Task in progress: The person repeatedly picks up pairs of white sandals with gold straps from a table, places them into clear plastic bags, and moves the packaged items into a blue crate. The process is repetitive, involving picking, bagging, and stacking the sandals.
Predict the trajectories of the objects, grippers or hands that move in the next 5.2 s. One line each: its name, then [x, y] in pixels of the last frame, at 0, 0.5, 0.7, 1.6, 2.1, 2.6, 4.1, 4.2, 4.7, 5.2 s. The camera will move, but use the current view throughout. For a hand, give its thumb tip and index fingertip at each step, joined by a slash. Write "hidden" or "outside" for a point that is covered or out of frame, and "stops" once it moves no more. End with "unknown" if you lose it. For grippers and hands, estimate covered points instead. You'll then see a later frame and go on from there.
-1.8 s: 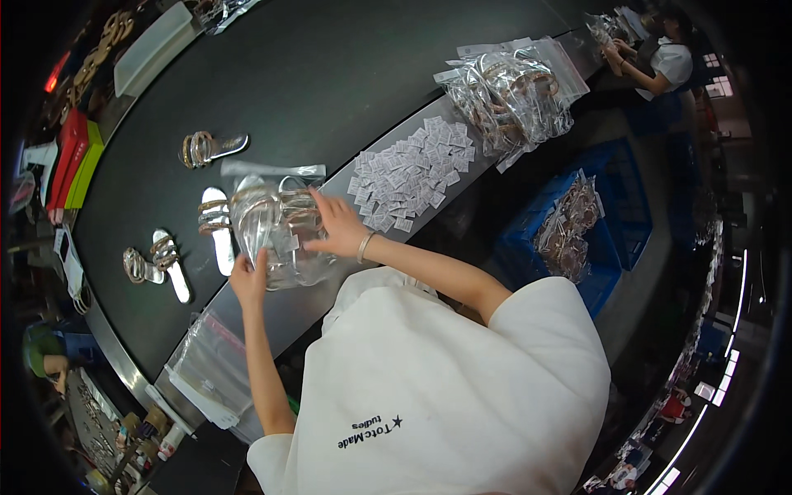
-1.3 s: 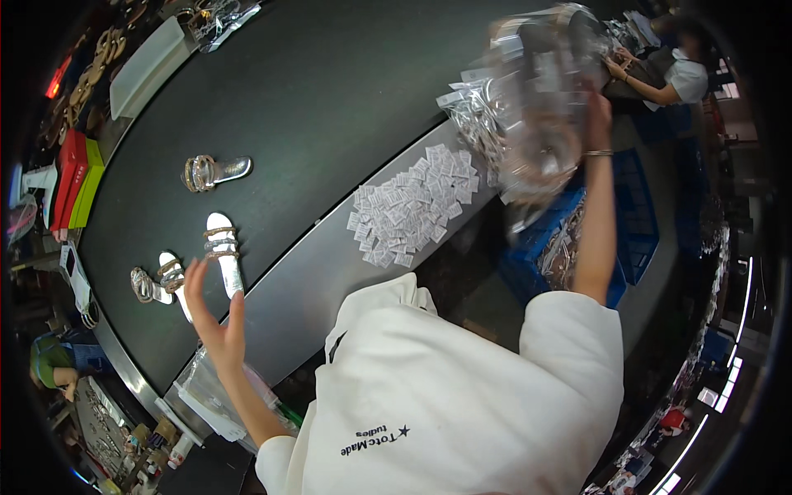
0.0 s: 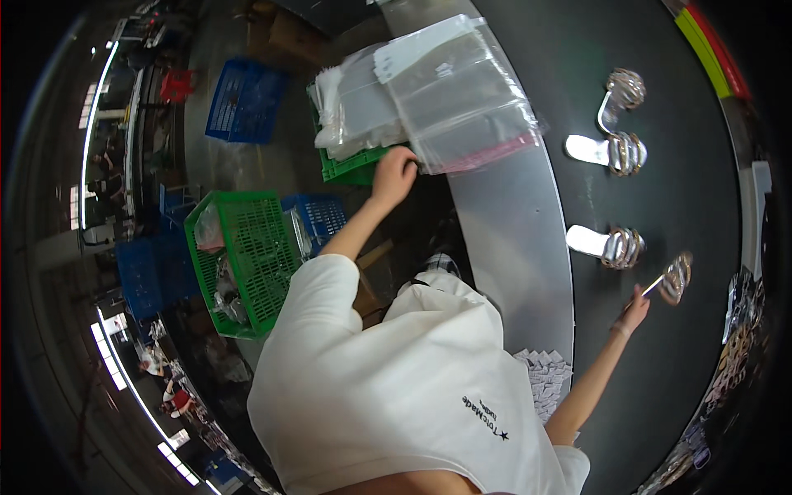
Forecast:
silver sandal with gold straps: [668, 280] [533, 274] [536, 283] [536, 283] [536, 283] [548, 278] [635, 293] stops
silver sandal with gold straps: [606, 245] [606, 245] [606, 245] [606, 245] [606, 245] [606, 245] [621, 313] [606, 325] stops
silver sandal with gold straps: [620, 98] [620, 98] [620, 98] [620, 98] [620, 98] [620, 98] [620, 98] [646, 163] [608, 187] [544, 276]
small clear plastic bag: hidden hidden hidden [538, 227] [527, 247] [510, 258] [632, 289] stops
left hand: [415, 167]/[414, 154] [383, 108]/[380, 106] [356, 104]/[358, 104] [515, 221]/[528, 221] [531, 238]/[522, 241] [522, 207]/[517, 230] [607, 209]/[613, 201] [612, 201]/[621, 193] [587, 244]/[588, 235] [393, 116]/[390, 113]
right hand: [633, 284]/[635, 294] [512, 310]/[544, 312] [541, 320]/[565, 325] [544, 241]/[566, 235] [514, 264]/[531, 264] [525, 290]/[535, 300] [571, 289]/[578, 292] [552, 295]/[557, 294] [558, 295]/[545, 281] [526, 303]/[534, 300]

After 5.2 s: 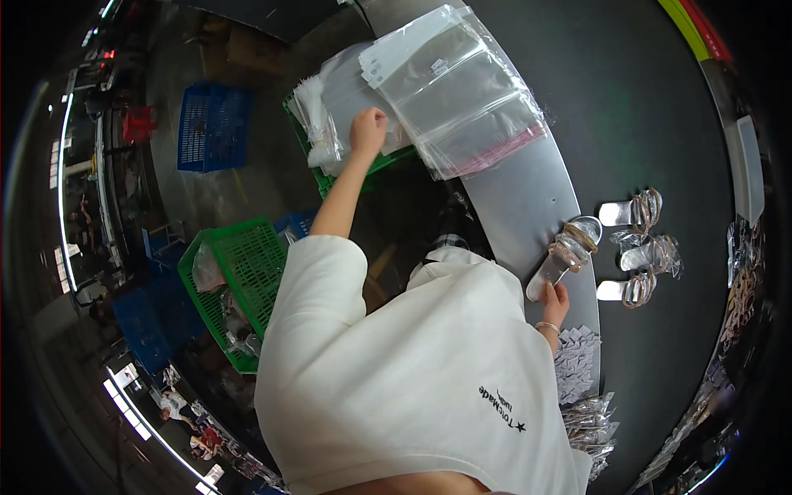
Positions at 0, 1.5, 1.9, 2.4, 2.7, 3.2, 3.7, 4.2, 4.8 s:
left hand: [389, 120]/[385, 118] [362, 91]/[356, 90] [349, 44]/[347, 44] [357, 44]/[351, 55] [353, 51]/[345, 51] [348, 49]/[345, 51] [347, 59]/[339, 56] [383, 136]/[378, 130] [372, 130]/[372, 126]
right hand: [549, 284]/[555, 279] [391, 149]/[397, 140] [370, 139]/[374, 146] [373, 139]/[380, 146] [370, 135]/[376, 142] [369, 123]/[374, 133] [384, 143]/[384, 154] [402, 141]/[408, 142] [392, 129]/[397, 118]

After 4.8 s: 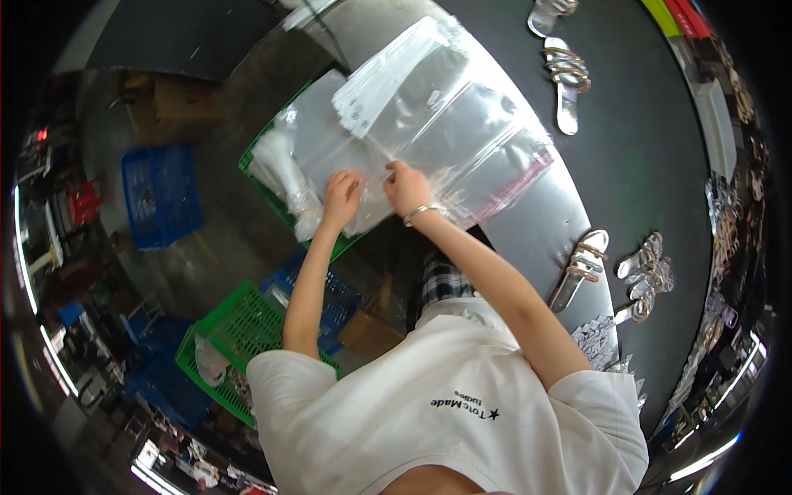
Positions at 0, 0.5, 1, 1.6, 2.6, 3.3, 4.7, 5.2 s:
silver sandal with gold straps: [580, 269] [580, 269] [580, 269] [580, 269] [580, 254] [563, 278] [648, 255] [648, 255]
silver sandal with gold straps: [551, 12] [551, 12] [551, 12] [551, 12] [551, 12] [551, 12] [584, 64] [615, 119]
small clear plastic bag: [365, 192] [372, 213] [529, 229] [591, 236] [576, 264] [542, 243] [641, 253] [641, 253]
small clear plastic bag: hidden hidden hidden hidden hidden hidden [617, 187] [553, 216]
left hand: [361, 186]/[360, 182] [374, 202]/[381, 194] [587, 234]/[596, 238] [632, 267]/[632, 271] [611, 255]/[602, 263] [568, 244]/[561, 247] [586, 187]/[585, 181] [543, 218]/[542, 211]
right hand: [386, 182]/[388, 168] [397, 192]/[391, 172] [580, 264]/[590, 255] [638, 308]/[636, 305] [555, 289]/[575, 285] [573, 317]/[581, 310] [580, 101]/[595, 105] [629, 180]/[630, 154]

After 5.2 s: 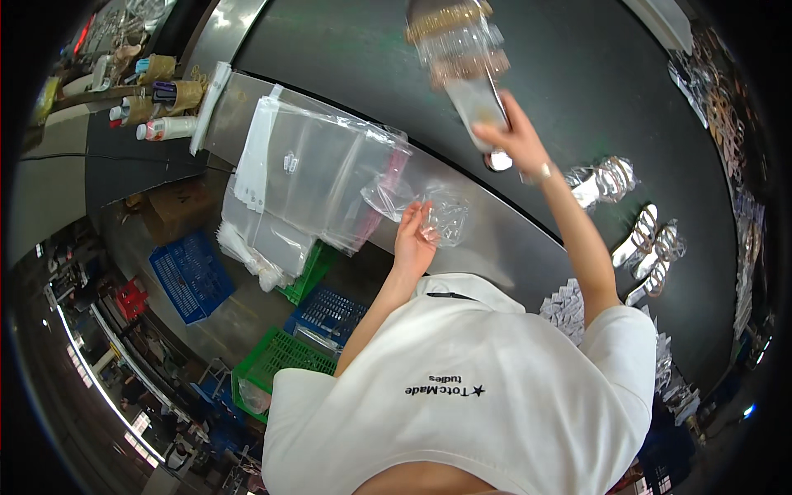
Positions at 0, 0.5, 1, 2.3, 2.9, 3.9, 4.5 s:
silver sandal with gold straps: [657, 249] [657, 249] [657, 249] [675, 214] [486, 219] [461, 262] [432, 205]
silver sandal with gold straps: [650, 282] [650, 282] [650, 282] [680, 235] [558, 277] [539, 242] [491, 203]
silver sandal with gold straps: [636, 235] [636, 235] [636, 235] [682, 199] [642, 276] stops
silver sandal with gold straps: [464, 68] [492, 252] [581, 178] [540, 153] stops
small clear plastic bag: [657, 249] [657, 249] [657, 249] [672, 215] [486, 219] [458, 268] [435, 226]
small clear plastic bag: [418, 208] [454, 221] [562, 181] [537, 157] stops
left hand: [417, 212]/[415, 206] [474, 244]/[485, 243] [498, 255]/[510, 239] [552, 183]/[557, 169] [467, 183]/[471, 171] [435, 241]/[448, 235] [410, 201]/[431, 184]
right hand: [476, 132]/[482, 98] [498, 262]/[503, 239] [532, 178]/[545, 164] [667, 214]/[664, 212] [520, 267]/[529, 257] [527, 277]/[538, 281] [463, 243]/[474, 225]

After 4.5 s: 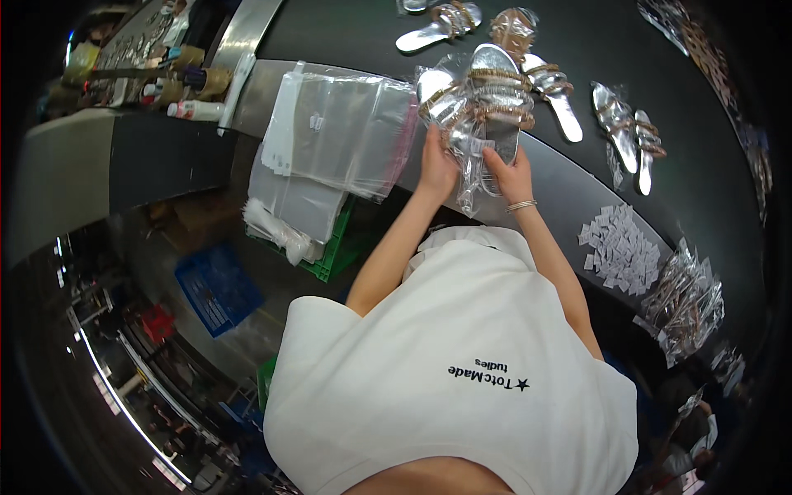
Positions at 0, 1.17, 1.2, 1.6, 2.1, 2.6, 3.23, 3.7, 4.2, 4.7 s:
silver sandal with gold straps: [445, 114] [410, 171] [408, 173] [470, 120] [541, 104] [509, 68] [470, 113] [478, 119] [476, 116] [529, 138]
silver sandal with gold straps: [499, 109] [431, 159] [432, 165] [491, 139] [589, 129] [572, 95] [519, 119] [524, 127] [522, 129] [559, 171]
small clear plastic bag: [453, 134] [418, 186] [417, 187] [472, 128] [538, 131] [510, 97] [468, 117] [477, 123] [475, 120] [527, 142]
large clear plastic bag with header: [340, 127] [364, 119] [377, 125] [447, 112] [565, 105] [535, 89] [495, 125] [505, 131] [498, 134] [550, 155]
small white desiccant packet: [480, 147] [445, 172] [446, 175] [496, 169] [570, 163] hidden hidden hidden hidden hidden
left hand: [426, 125]/[443, 113] [384, 137]/[388, 129] [394, 139]/[398, 130] [492, 166]/[505, 156] [527, 157]/[548, 141] [501, 211]/[513, 193] [464, 163]/[469, 164] [447, 178]/[455, 186] [436, 171]/[448, 167] [504, 151]/[497, 168]
right hand: [484, 156]/[491, 144] [442, 180]/[445, 177] [444, 186]/[445, 180] [496, 169]/[501, 162] [576, 168]/[576, 160] [561, 126]/[559, 127] [506, 154]/[533, 127] [457, 199]/[461, 195] [547, 219]/[542, 206] [574, 197]/[560, 203]

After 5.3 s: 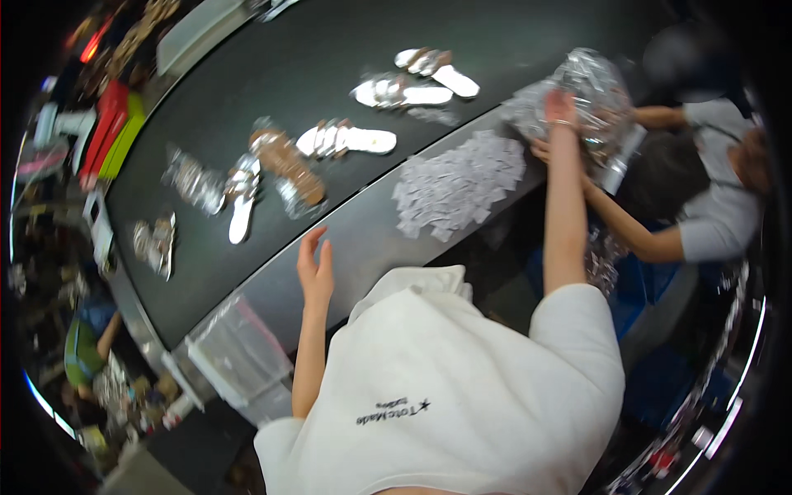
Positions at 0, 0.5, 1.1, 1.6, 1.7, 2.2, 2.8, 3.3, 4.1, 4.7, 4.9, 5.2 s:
silver sandal with gold straps: [345, 140] [345, 140] [345, 140] [356, 133] [335, 131] [242, 281] [276, 305] [262, 333] [258, 203] [275, 196] [311, 227] [303, 218]
silver sandal with gold straps: [287, 165] [290, 162] [257, 287] [263, 326] [262, 313] [232, 310] [269, 326] [256, 352] [219, 226] [238, 260] [278, 273] [272, 260]
small clear plastic bag: [288, 170] [293, 166] [273, 287] [274, 325] [272, 313] [244, 314] [278, 329] [264, 354] [225, 237] [240, 268] [279, 278] [274, 266]
large clear plastic bag with header: [238, 350] [238, 350] [238, 350] [238, 350] [238, 350] [238, 350] [239, 349] [241, 344] [233, 223] [232, 248] [287, 265] [283, 257]
small white desiccant packet: hidden hidden [412, 158] [375, 151] [368, 150] [266, 315] [292, 309] [275, 327] [278, 288] [284, 250] [332, 257] hidden
left hand: [330, 242]/[325, 227] [323, 170]/[288, 181] [288, 309]/[270, 282] [281, 333]/[272, 320] [280, 321]/[266, 316] [245, 337]/[244, 324] [253, 330]/[245, 330] [221, 350]/[221, 346] [272, 291]/[237, 286] [299, 307]/[297, 289] [315, 303]/[319, 294] [303, 300]/[315, 296]
right hand: [574, 95]/[567, 93] [471, 171]/[482, 159] [415, 159]/[421, 152] [382, 140]/[387, 122] [357, 152]/[366, 141] [263, 322]/[259, 299] [294, 319]/[298, 294] [277, 341]/[285, 324] [275, 266]/[284, 244] [279, 258]/[293, 251] [315, 267]/[330, 244] [322, 281]/[313, 256]

